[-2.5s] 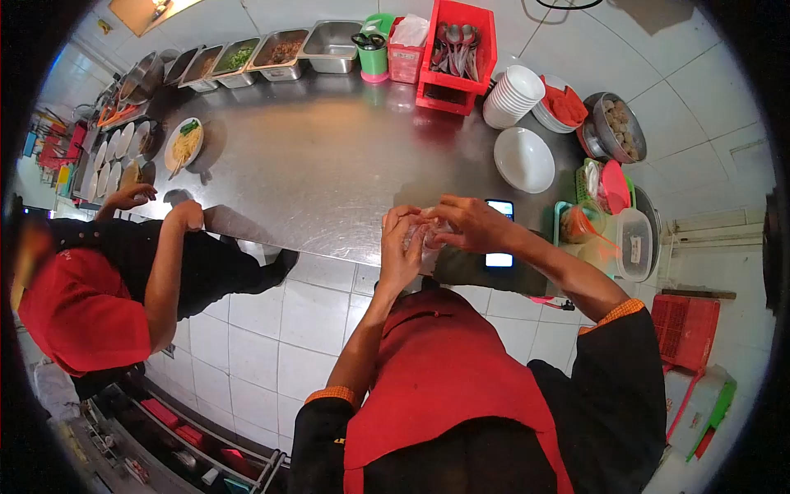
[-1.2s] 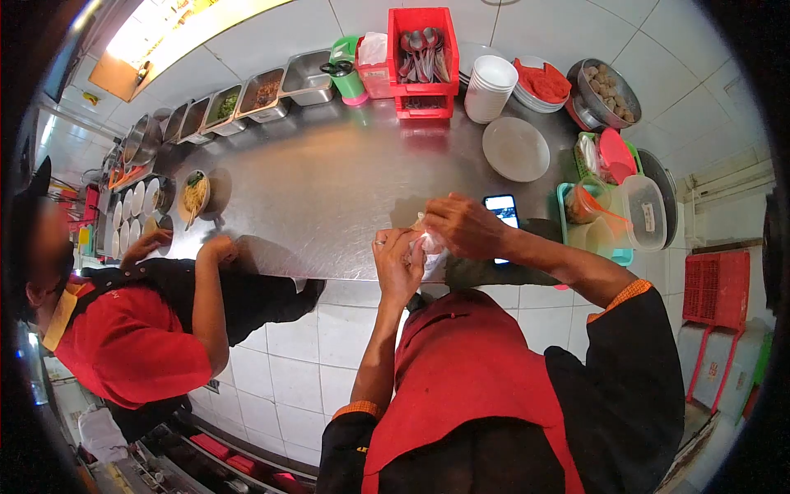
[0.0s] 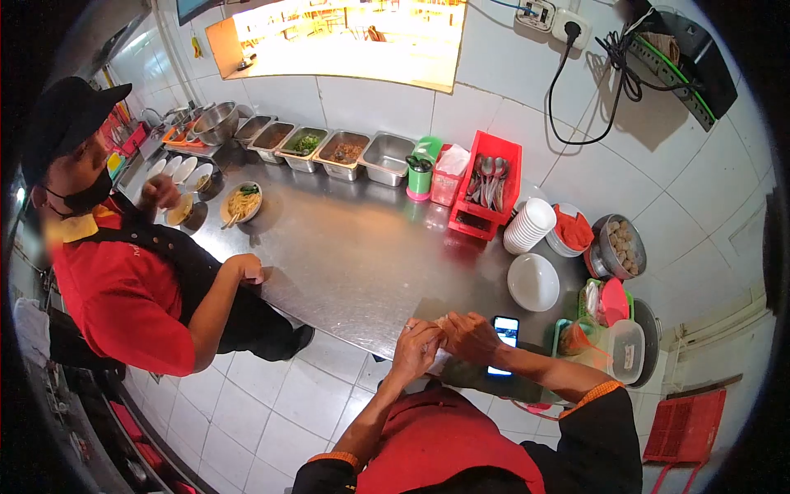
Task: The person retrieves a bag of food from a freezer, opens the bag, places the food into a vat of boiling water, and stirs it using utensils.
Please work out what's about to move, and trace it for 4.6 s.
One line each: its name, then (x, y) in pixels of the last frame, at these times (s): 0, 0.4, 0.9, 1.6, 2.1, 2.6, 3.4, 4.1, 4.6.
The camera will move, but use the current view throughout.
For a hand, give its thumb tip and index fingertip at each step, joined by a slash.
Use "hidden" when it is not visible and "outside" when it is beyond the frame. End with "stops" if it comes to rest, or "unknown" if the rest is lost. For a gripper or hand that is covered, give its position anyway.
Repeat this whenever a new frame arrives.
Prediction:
left hand: (438, 337)/(441, 333) (439, 341)/(441, 337) (433, 348)/(440, 340) (439, 355)/(442, 343) (440, 350)/(445, 338) stops
right hand: (443, 336)/(448, 326) (442, 342)/(450, 334) (442, 348)/(452, 341) (446, 346)/(455, 341) (451, 349)/(455, 336) (450, 336)/(456, 338) (450, 338)/(452, 334) (452, 346)/(454, 340) (449, 347)/(449, 333)

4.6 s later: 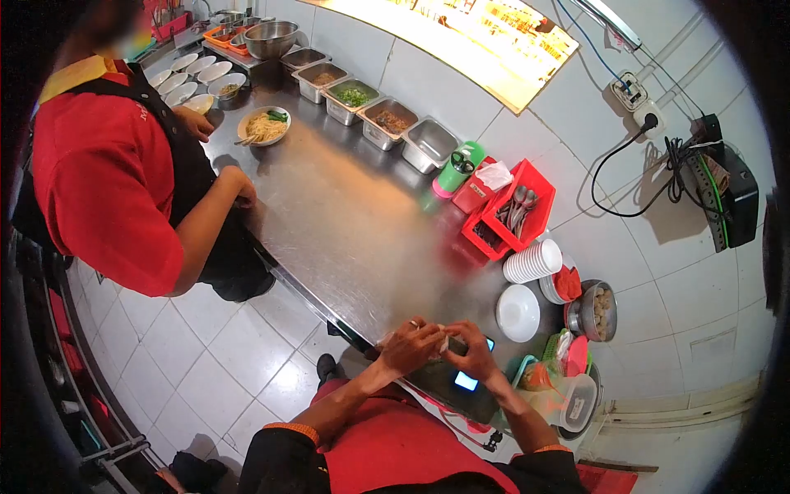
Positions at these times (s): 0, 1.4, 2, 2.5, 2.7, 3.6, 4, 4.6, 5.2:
clear plastic food bag: (443, 342) (467, 345) (445, 341) (417, 332) (419, 331) (420, 331) (423, 329) (432, 328) (435, 331)
left hand: (440, 345)/(443, 335) (436, 338)/(435, 331) (416, 320)/(416, 310) (357, 311)/(357, 312) (372, 331)/(367, 332) (363, 329)/(363, 329) (385, 347)/(373, 319) (386, 339)/(379, 324) (383, 349)/(378, 336)
right hand: (444, 348)/(448, 335) (438, 345)/(445, 342) (432, 339)/(442, 315) (393, 347)/(397, 314) (395, 347)/(396, 315) (403, 346)/(397, 321) (405, 344)/(393, 324) stops

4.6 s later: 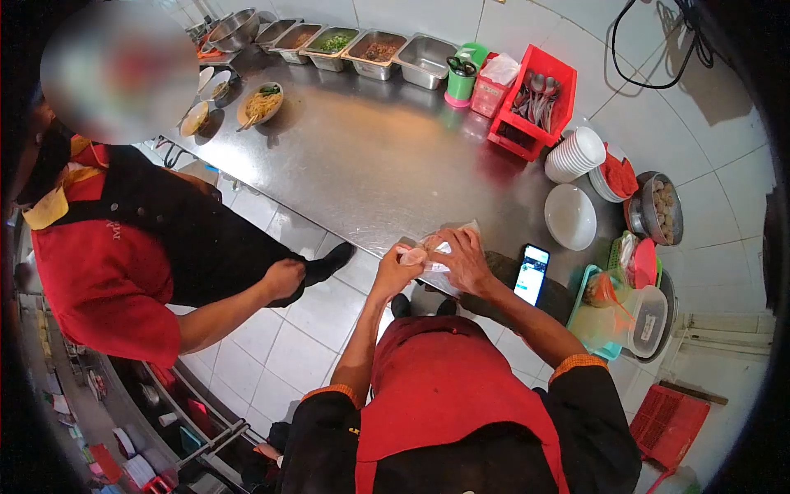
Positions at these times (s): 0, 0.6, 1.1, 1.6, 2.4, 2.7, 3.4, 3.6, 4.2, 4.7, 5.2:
clear plastic food bag: (444, 248) (443, 252) (452, 255) (424, 265) (244, 362) hidden hidden hidden hidden hidden hidden
orange-pink slice of food: (412, 257) (413, 269) (400, 283) (365, 310) (202, 382) (145, 347) (92, 254) (93, 219) (98, 159) (111, 124) (122, 102)
left hand: (422, 268)/(414, 254) (420, 279)/(413, 267) (408, 287)/(406, 275) (364, 307)/(368, 301) (196, 383)/(199, 378) (141, 344)/(144, 342) (88, 255)/(91, 252) (93, 222)/(95, 220) (96, 161)/(99, 160) (110, 127)/(112, 127) (121, 100)/(123, 102)
right hand: (448, 267)/(429, 255) (447, 269)/(430, 254) (446, 268)/(429, 254) (442, 271)/(439, 239) (199, 385)/(205, 379) (142, 343)/(147, 340) (94, 257)/(97, 255) (90, 224)/(94, 222) (96, 160)/(99, 161) (109, 123)/(111, 125) (121, 104)/(123, 105)

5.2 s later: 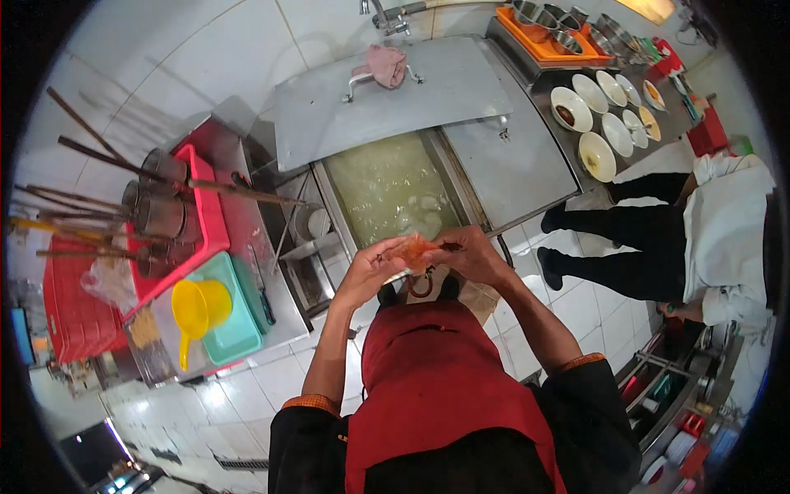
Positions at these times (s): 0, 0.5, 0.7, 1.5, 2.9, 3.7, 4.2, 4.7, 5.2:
orange-pink slice of food: (417, 252) (409, 230) (421, 232) (418, 214) (391, 186) (410, 198) (411, 203) (403, 202) (387, 201)
left hand: (405, 253)/(414, 251) (410, 229)/(406, 228) (416, 226)/(415, 224) (403, 216)/(410, 208) (388, 181)/(382, 175) (421, 195)/(407, 180) (421, 201)/(408, 183) (393, 191)/(394, 183) (326, 253)/(321, 251)
right hand: (428, 256)/(431, 254) (430, 236)/(431, 229) (437, 231)/(440, 228) (429, 213)/(428, 194) (469, 299)/(471, 292) (477, 334)/(481, 328) (487, 325)/(489, 321) (417, 211)/(421, 207) (397, 202)/(400, 201)

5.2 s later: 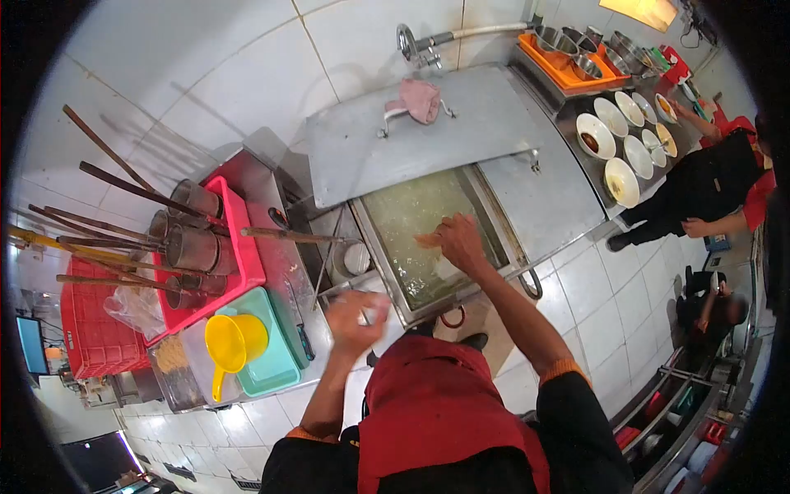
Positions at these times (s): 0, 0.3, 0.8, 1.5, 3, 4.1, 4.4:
orange-pink slice of food: (428, 240) (436, 245) (438, 255) (453, 250) (409, 207) stops
wooden-handled strainer basket: (336, 245) (336, 245) (336, 245) (321, 246) (406, 192) (390, 199) (390, 199)
left hand: (379, 297)/(374, 295) (279, 299)/(277, 299) (300, 325)/(293, 317) (249, 201)/(255, 198) (386, 125)/(384, 126) (313, 294)/(304, 288) (317, 311)/(312, 307)
right hand: (438, 240)/(441, 239) (443, 242)/(444, 241) (438, 255)/(448, 252) (462, 253)/(465, 249) (546, 268)/(544, 265) (576, 219)/(574, 226) (536, 253)/(535, 259)

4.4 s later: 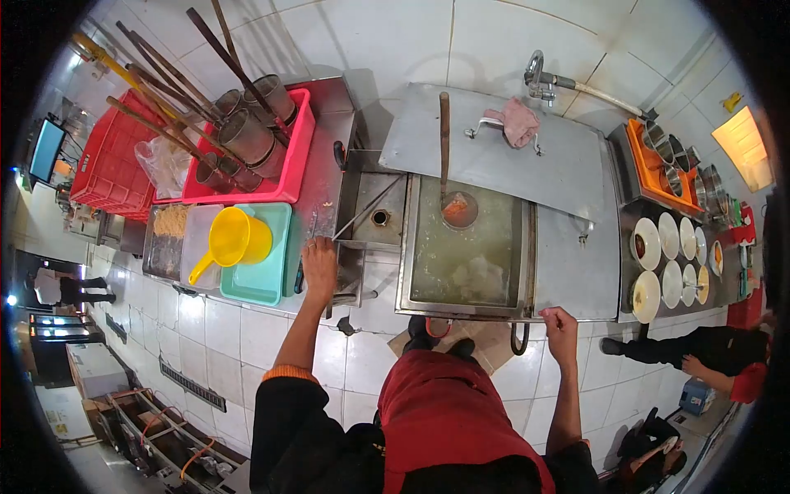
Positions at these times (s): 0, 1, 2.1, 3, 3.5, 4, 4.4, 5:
long dark chopsticks: (367, 209) (483, 335) (488, 248) (470, 248) (476, 250) (484, 239) stops
left hand: (329, 253)/(326, 247) (401, 291)/(406, 261) (331, 255)/(336, 247) (342, 258)/(344, 253) stops
right hand: (545, 311)/(541, 316) (472, 302)/(473, 295) (493, 248)/(493, 246) (470, 252)/(470, 245) (474, 249)/(475, 245) (482, 236)/(484, 235) (483, 233)/(486, 230) (483, 233)/(485, 228)

